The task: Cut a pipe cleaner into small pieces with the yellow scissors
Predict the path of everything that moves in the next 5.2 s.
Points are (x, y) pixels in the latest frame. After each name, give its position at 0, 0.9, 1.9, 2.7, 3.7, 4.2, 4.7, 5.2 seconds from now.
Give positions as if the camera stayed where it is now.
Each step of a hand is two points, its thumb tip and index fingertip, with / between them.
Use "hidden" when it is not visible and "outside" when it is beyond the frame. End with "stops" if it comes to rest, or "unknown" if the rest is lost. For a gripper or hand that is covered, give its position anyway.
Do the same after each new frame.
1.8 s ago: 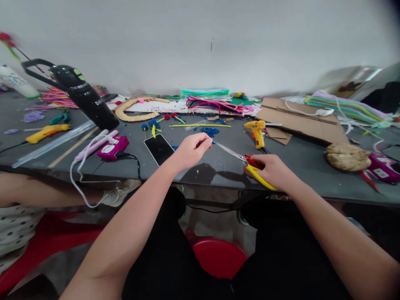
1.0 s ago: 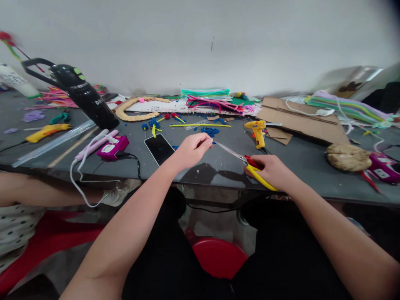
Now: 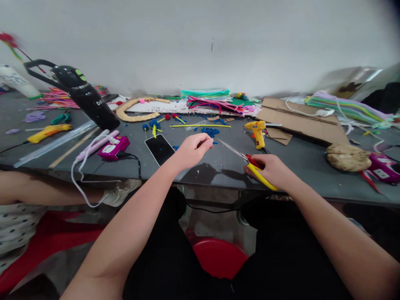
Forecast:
yellow and red scissors: (246, 158) (245, 161) (243, 160) (237, 163) (247, 158) (251, 156) stops
left hand: (213, 141)/(210, 150) (213, 141)/(211, 150) (175, 145)/(171, 150) (196, 137)/(193, 137) (223, 137)/(214, 142) (213, 131)/(207, 139) (209, 136)/(211, 136) (208, 133)/(209, 135)
right hand: (245, 169)/(256, 172) (244, 170)/(256, 173) (247, 169)/(256, 171) (237, 170)/(248, 171) (251, 165)/(256, 160) (255, 164)/(259, 158) (256, 166)/(259, 162) (253, 165)/(258, 162)

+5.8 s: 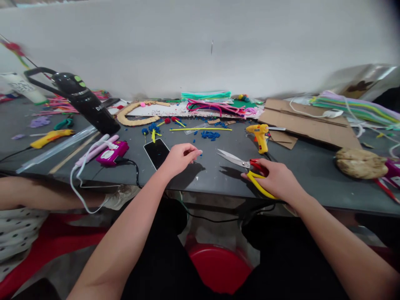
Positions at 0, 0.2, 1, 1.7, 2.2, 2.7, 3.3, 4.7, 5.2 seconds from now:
small blue pipe cleaner piece: (201, 154) (203, 162) (210, 148) (208, 151) (207, 152) (209, 151) stops
left hand: (203, 152)/(199, 157) (204, 158)/(200, 163) (207, 149)/(209, 154) (204, 150)/(207, 153) (203, 151)/(205, 154) (206, 149)/(207, 152) stops
right hand: (248, 177)/(254, 172) (247, 178)/(253, 172) (241, 173)/(250, 168) (243, 173)/(250, 167) (240, 175)/(248, 173) (238, 174)/(248, 174) (238, 174)/(247, 173) (244, 173)/(245, 172) (244, 172)/(245, 171)

